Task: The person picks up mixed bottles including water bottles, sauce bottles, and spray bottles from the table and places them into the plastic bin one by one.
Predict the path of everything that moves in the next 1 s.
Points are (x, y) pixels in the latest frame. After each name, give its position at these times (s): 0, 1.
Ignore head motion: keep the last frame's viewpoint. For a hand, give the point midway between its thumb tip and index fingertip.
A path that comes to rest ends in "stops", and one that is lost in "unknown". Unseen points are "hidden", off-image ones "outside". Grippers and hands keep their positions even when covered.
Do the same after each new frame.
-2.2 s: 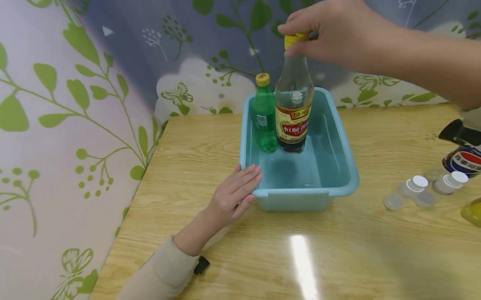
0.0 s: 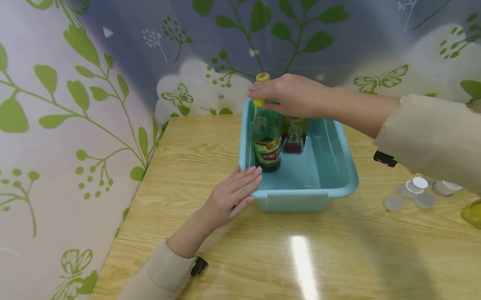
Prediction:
right hand: (256, 105) (258, 72)

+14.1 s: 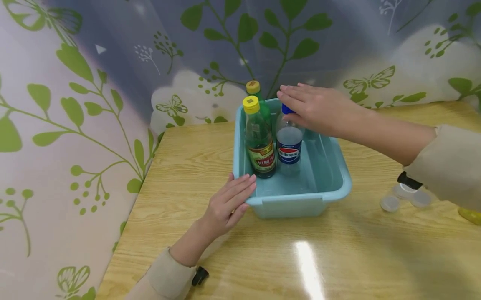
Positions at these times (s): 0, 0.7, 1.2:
right hand: (281, 112) (298, 104) (327, 98)

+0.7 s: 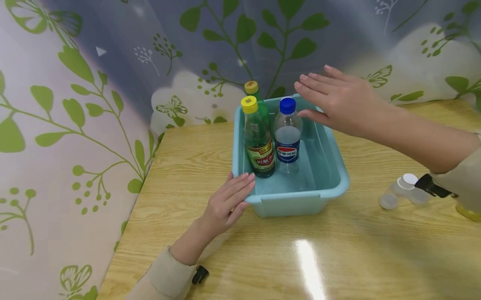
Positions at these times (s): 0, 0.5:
right hand: (295, 104) (324, 97)

